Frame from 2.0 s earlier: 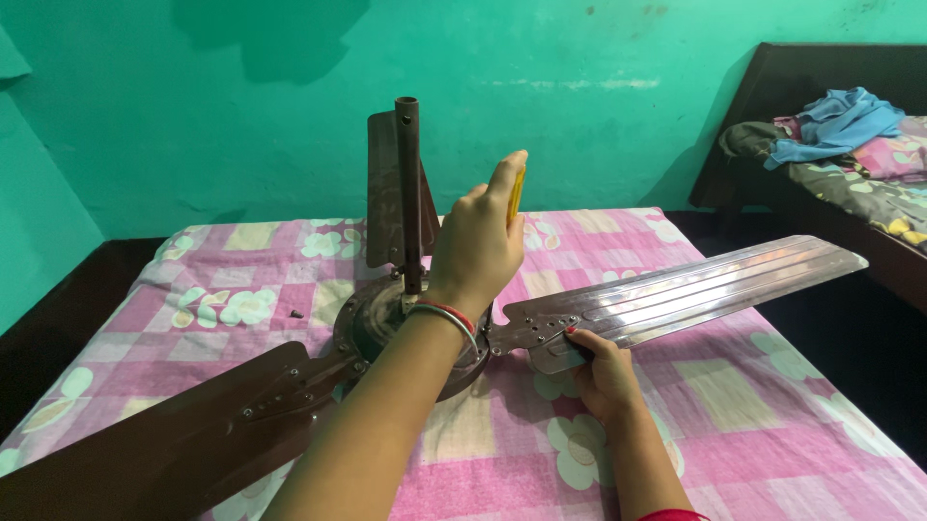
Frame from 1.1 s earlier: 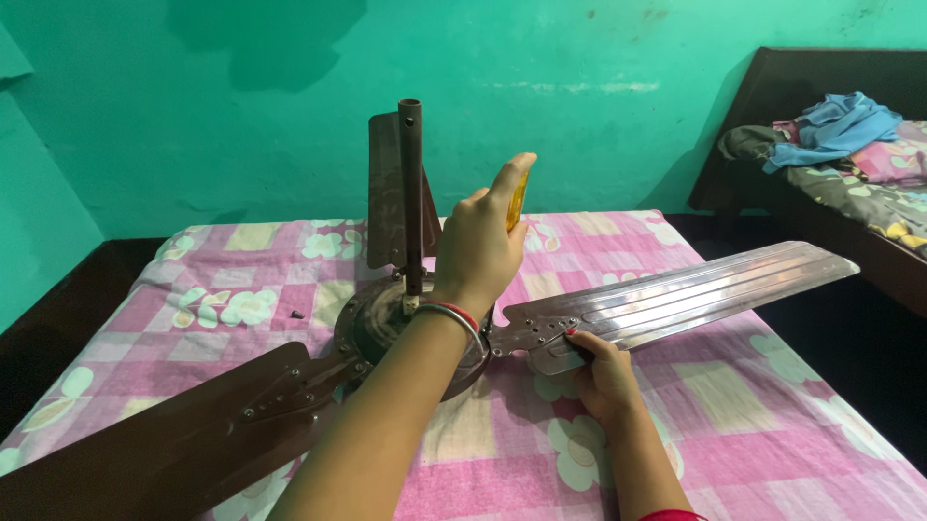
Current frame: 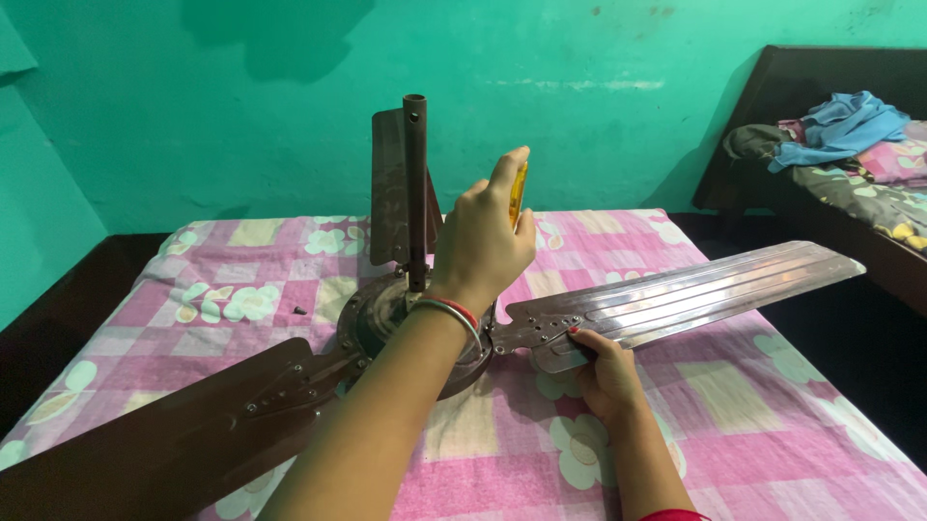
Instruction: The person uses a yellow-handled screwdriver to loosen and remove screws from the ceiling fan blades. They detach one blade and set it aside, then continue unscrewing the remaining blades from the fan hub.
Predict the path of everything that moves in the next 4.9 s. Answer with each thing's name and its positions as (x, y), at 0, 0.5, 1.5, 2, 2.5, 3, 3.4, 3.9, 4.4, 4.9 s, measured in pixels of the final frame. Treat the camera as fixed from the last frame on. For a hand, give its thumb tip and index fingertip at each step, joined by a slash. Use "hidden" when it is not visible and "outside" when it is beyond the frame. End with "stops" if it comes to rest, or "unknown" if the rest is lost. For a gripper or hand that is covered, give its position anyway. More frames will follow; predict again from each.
yellow-handled screwdriver: (514, 214) (514, 211) (526, 212) (529, 215) (527, 213) (520, 219) (490, 216) (497, 216) (500, 217) (504, 219)
left hand: (524, 214)/(521, 148) (530, 210)/(530, 151) (533, 210)/(546, 150) (548, 216)/(549, 154) (538, 215)/(546, 150) (526, 219)/(539, 147) (514, 217)/(504, 149) (520, 215)/(516, 148) stops

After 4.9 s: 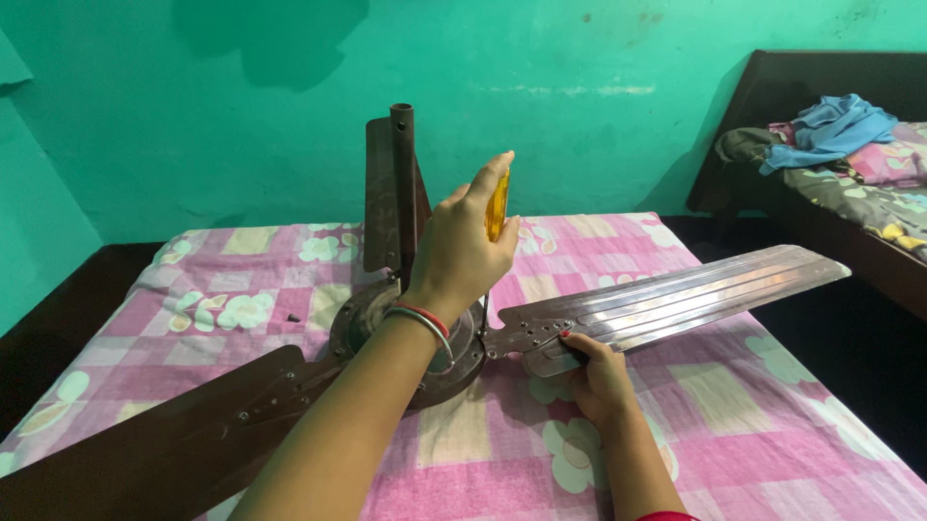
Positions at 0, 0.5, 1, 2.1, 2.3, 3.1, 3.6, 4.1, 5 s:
left hand: (512, 221)/(507, 149) (522, 221)/(514, 155) (510, 221)/(511, 151) (523, 222)/(516, 158) (517, 220)/(524, 150) (511, 212)/(516, 145) (527, 223)/(527, 154) (525, 220)/(519, 156) (526, 220)/(518, 158)

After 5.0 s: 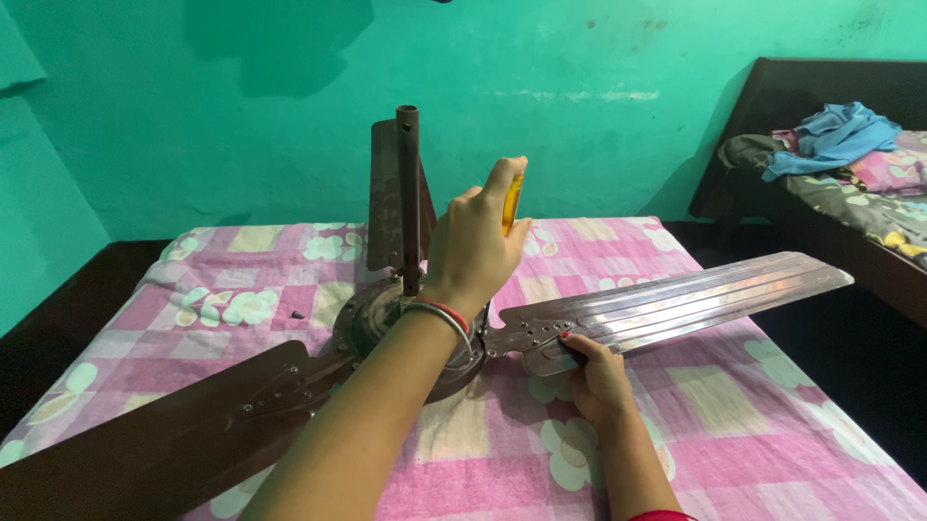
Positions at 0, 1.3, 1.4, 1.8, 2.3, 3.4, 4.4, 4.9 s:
yellow-handled screwdriver: (508, 223) (507, 225) (509, 226) (514, 223) (513, 221) (513, 222) (535, 232) (503, 242)
brown fan blade: (681, 302) (681, 302) (682, 302) (668, 312) (651, 325) (652, 332) stops
left hand: (526, 220)/(520, 160) (526, 228)/(521, 161) (520, 226)/(520, 160) (527, 230)/(526, 163) (518, 228)/(526, 158) (526, 231)/(526, 157) (535, 250)/(555, 173) (518, 261)/(516, 177)
right hand: (569, 335)/(568, 326) (569, 334)/(568, 325) (569, 334)/(569, 326) (567, 336)/(562, 333) (573, 334)/(588, 335) (489, 331)/(491, 320) (493, 339)/(495, 329) (492, 333)/(486, 319)

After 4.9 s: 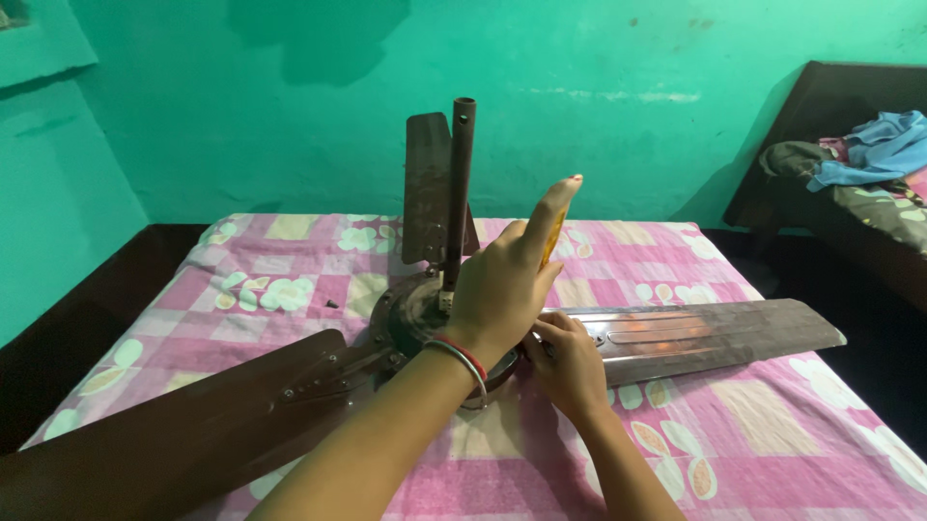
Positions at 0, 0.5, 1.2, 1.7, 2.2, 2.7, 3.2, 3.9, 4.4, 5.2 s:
yellow-handled screwdriver: (550, 245) (511, 245) (348, 193) (252, 309) (250, 364) (262, 368) (266, 367) (265, 364) (249, 360) (575, 420)
small dark screw: hidden (522, 325) (458, 307) (344, 293) (312, 295) (332, 302) (336, 303) stops
left hand: (563, 264)/(570, 178) (538, 262)/(510, 173) (361, 201)/(303, 139) (225, 319)/(247, 292) (217, 365)/(231, 351) (224, 363)/(240, 349) (223, 358)/(242, 351) (233, 346)/(239, 343) (236, 348)/(244, 346) (545, 417)/(558, 398)
right hand: (527, 335)/(521, 321) (526, 332)/(525, 316) (467, 323)/(461, 304) (350, 304)/(345, 292) (314, 299)/(310, 291) (342, 298)/(329, 295) (351, 305)/(334, 299) (347, 286)/(333, 277) (376, 346)/(357, 322) (698, 343)/(765, 358)

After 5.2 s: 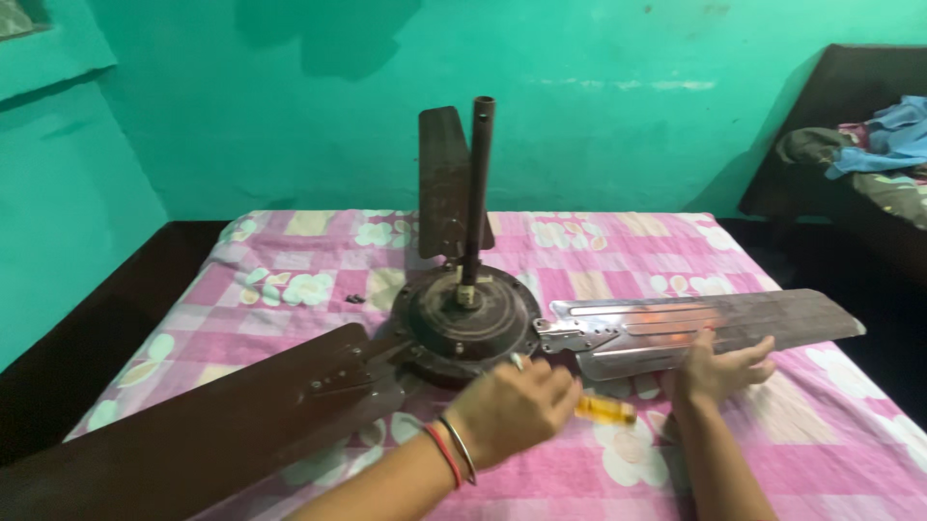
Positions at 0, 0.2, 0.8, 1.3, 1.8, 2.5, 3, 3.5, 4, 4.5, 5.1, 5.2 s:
yellow-handled screwdriver: (582, 405) (590, 438) (543, 429) stops
brown fan blade: (701, 326) (686, 326) (692, 323) (678, 319) (638, 255) (413, 21) outside (143, 228) (189, 334) (166, 342) (141, 350) (141, 350)
brown ceiling fan with downrod: (465, 316) (465, 316) (465, 316) (465, 316) (465, 316) (465, 316) (465, 316) (465, 316) (465, 316) (465, 316) (446, 311) (446, 312)
left hand: (554, 401)/(567, 383) (583, 448)/(571, 430) (613, 298)/(592, 296) (618, 286)/(598, 288) (574, 244)/(545, 252) (353, 111)/(333, 119) (54, 129)/(32, 116) (114, 275)/(79, 267) (192, 362)/(166, 357) (208, 340)/(189, 332) (427, 393)/(427, 350) (433, 392)/(438, 354)
right hand: (703, 329)/(769, 342) (684, 334)/(753, 343) (686, 331)/(729, 343) (673, 332)/(714, 330) (636, 285)/(690, 256) (402, 142)/(508, 46) (216, 166)/(229, 76) (205, 271)/(200, 258) (224, 324)/(235, 321) (240, 331)/(249, 310) (456, 385)/(450, 363) (472, 398)/(471, 364)

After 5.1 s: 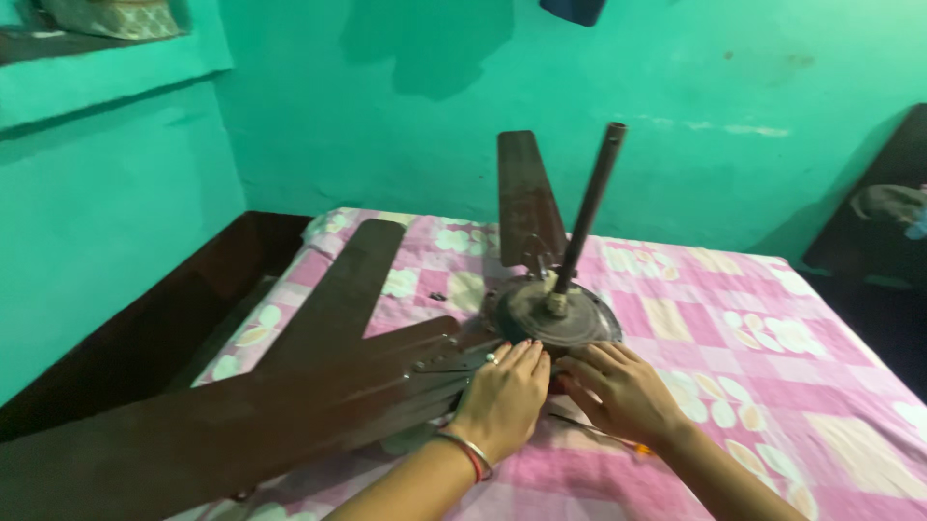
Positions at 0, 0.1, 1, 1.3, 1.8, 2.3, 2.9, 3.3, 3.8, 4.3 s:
left hand: (537, 392)/(540, 352) (541, 392)/(549, 357) (514, 394)/(532, 367) (508, 390)/(519, 359) (542, 403)/(558, 375) (517, 397)/(535, 375) (519, 394)/(536, 370) (492, 388)/(502, 356) (526, 401)/(547, 375) (492, 381)/(508, 354)
right hand: (568, 388)/(563, 366) (580, 403)/(581, 371) (586, 397)/(581, 371) (578, 407)/(572, 372) (595, 395)/(589, 369) (584, 409)/(578, 381) (599, 391)/(592, 364) (588, 409)/(574, 380) (609, 394)/(597, 365) (599, 405)/(581, 372)

